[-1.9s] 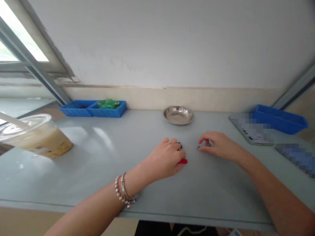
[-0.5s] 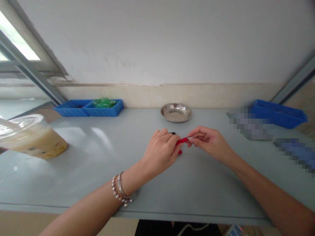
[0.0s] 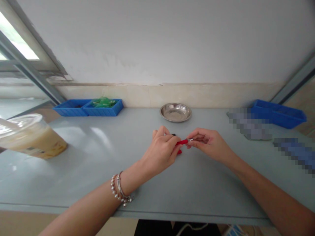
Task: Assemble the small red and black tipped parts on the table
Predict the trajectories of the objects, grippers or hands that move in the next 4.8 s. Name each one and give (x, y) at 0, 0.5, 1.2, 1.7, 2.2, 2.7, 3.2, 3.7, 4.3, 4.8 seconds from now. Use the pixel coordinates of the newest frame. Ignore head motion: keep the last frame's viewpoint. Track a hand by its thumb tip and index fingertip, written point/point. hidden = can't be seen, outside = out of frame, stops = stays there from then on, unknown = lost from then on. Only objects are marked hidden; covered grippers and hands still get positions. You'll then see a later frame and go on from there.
red pen grip barrel: (182, 142) (182, 141) (182, 141) (183, 142) (182, 142) (182, 140) (183, 144) (182, 143) (184, 157) (179, 159)
small silver pen tip: (190, 140) (190, 139) (190, 139) (191, 140) (190, 140) (190, 139) (190, 140) (190, 141) (192, 157) (187, 157)
left hand: (181, 145)/(181, 145) (181, 145)/(180, 144) (181, 145)/(182, 143) (181, 145)/(182, 144) (179, 144)/(182, 144) (181, 143)/(181, 142) (182, 147)/(182, 145) (183, 147)/(182, 144) (183, 159)/(179, 158) (179, 162)/(176, 158)
right hand: (188, 144)/(187, 141) (188, 143)/(187, 141) (188, 143)/(188, 140) (188, 143)/(188, 142) (189, 143)/(186, 142) (189, 141)/(189, 142) (189, 141)/(193, 148) (188, 143)/(190, 146) (193, 139)/(193, 134) (195, 143)/(192, 141)

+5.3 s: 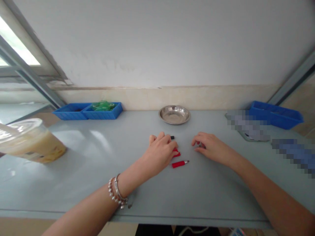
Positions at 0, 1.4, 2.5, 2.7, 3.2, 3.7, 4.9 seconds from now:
red pen grip barrel: (177, 155) (178, 153) (180, 146) (180, 146) (179, 145) stops
left hand: (178, 152)/(174, 151) (178, 156)/(174, 155) (179, 150)/(178, 148) (180, 150)/(179, 148) (180, 149)/(179, 146) stops
right hand: (197, 149)/(193, 148) (188, 147)/(185, 148) (185, 142)/(183, 144) (185, 142)/(184, 143) (184, 144)/(183, 142) (185, 141)/(184, 141) (186, 140)/(186, 148)

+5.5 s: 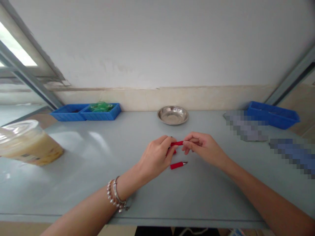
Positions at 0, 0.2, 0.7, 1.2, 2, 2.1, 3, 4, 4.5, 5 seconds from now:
red pen grip barrel: (177, 144) (177, 143) (177, 144) (178, 144) (178, 154) (178, 156) stops
red pen grip barrel: (175, 153) (175, 153) (175, 153) (175, 153) (175, 153) (175, 153) (173, 147) (180, 146) stops
small silver pen tip: hidden (185, 142) (185, 143) (185, 143) (186, 150) (186, 152) (186, 156) stops
small silver pen tip: hidden hidden hidden hidden hidden hidden (201, 145) (190, 142) (188, 142) (188, 140)
left hand: (175, 147)/(177, 144) (175, 147)/(176, 144) (176, 147)/(177, 144) (176, 148)/(177, 145) (174, 143)/(173, 142) (172, 146)/(175, 141) (172, 150)/(169, 149) (178, 151)/(177, 149) (178, 150)/(176, 149) (177, 149)/(177, 147)
right hand: (183, 143)/(183, 146) (183, 144)/(182, 142) (183, 145)/(183, 146) (184, 144)/(188, 150) (184, 153)/(183, 154) (184, 155)/(183, 155) (202, 144)/(203, 141) (189, 143)/(190, 144) (187, 145)/(186, 143) (186, 144)/(185, 140)

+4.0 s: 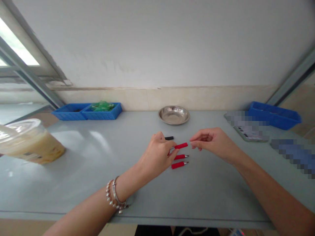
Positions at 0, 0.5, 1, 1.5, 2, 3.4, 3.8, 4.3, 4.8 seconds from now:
red pen grip barrel: (181, 146) (181, 145) (180, 143) (180, 144) (180, 145) (181, 146) (181, 153) stops
small silver pen tip: (191, 142) (190, 141) (189, 140) (188, 142) (188, 142) (188, 145) (188, 151) stops
small silver pen tip: hidden hidden hidden hidden hidden hidden hidden (200, 143) (193, 137)
left hand: (179, 150)/(178, 148) (179, 149)/(177, 149) (178, 148)/(178, 146) (179, 149)/(177, 147) (178, 150)/(176, 148) (178, 149)/(176, 146) (170, 145)/(168, 144) (168, 148)/(165, 146) (169, 146)/(167, 143)
right hand: (190, 143)/(191, 144) (188, 145)/(187, 142) (187, 144)/(186, 140) (187, 142)/(187, 144) (187, 144)/(186, 144) (187, 145)/(189, 150) (190, 145)/(190, 143) (200, 142)/(204, 142) (193, 137)/(194, 138)

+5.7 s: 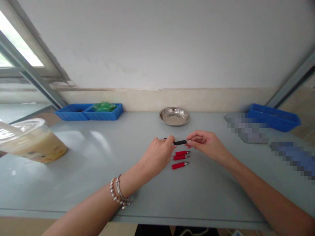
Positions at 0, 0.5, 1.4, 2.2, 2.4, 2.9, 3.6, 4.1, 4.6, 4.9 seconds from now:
black pen grip barrel: (180, 142) (180, 142) (181, 143) (181, 145) (181, 143) (182, 150) stops
black pen grip barrel: (170, 139) (170, 139) (170, 139) (170, 139) (170, 139) (169, 140) (178, 139) (180, 142) stops
small silver pen tip: (188, 141) (188, 141) hidden (188, 144) (188, 143) (189, 149) stops
left hand: (174, 146)/(173, 144) (174, 146)/(173, 144) (174, 146)/(173, 144) (176, 148)/(175, 145) (175, 144)/(172, 140) (166, 142)/(165, 137) (175, 143)/(173, 140) (176, 145)/(174, 143) stops
right hand: (187, 144)/(187, 141) (187, 140)/(186, 140) (188, 141)/(189, 147) (187, 143)/(190, 150) (188, 142)/(189, 147) (195, 145)/(195, 140) (192, 140)/(192, 140) (187, 143)/(187, 140) (187, 141)/(187, 142) (187, 144)/(187, 141)

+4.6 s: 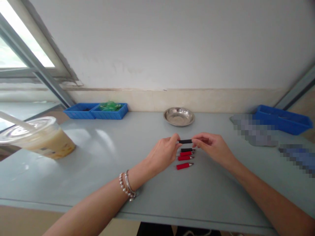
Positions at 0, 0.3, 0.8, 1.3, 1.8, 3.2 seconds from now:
left hand: (180, 145)/(179, 143) (180, 145)/(179, 144) (179, 145)/(178, 144) (179, 145)/(179, 144) (180, 145)/(178, 144) (181, 169)/(181, 162)

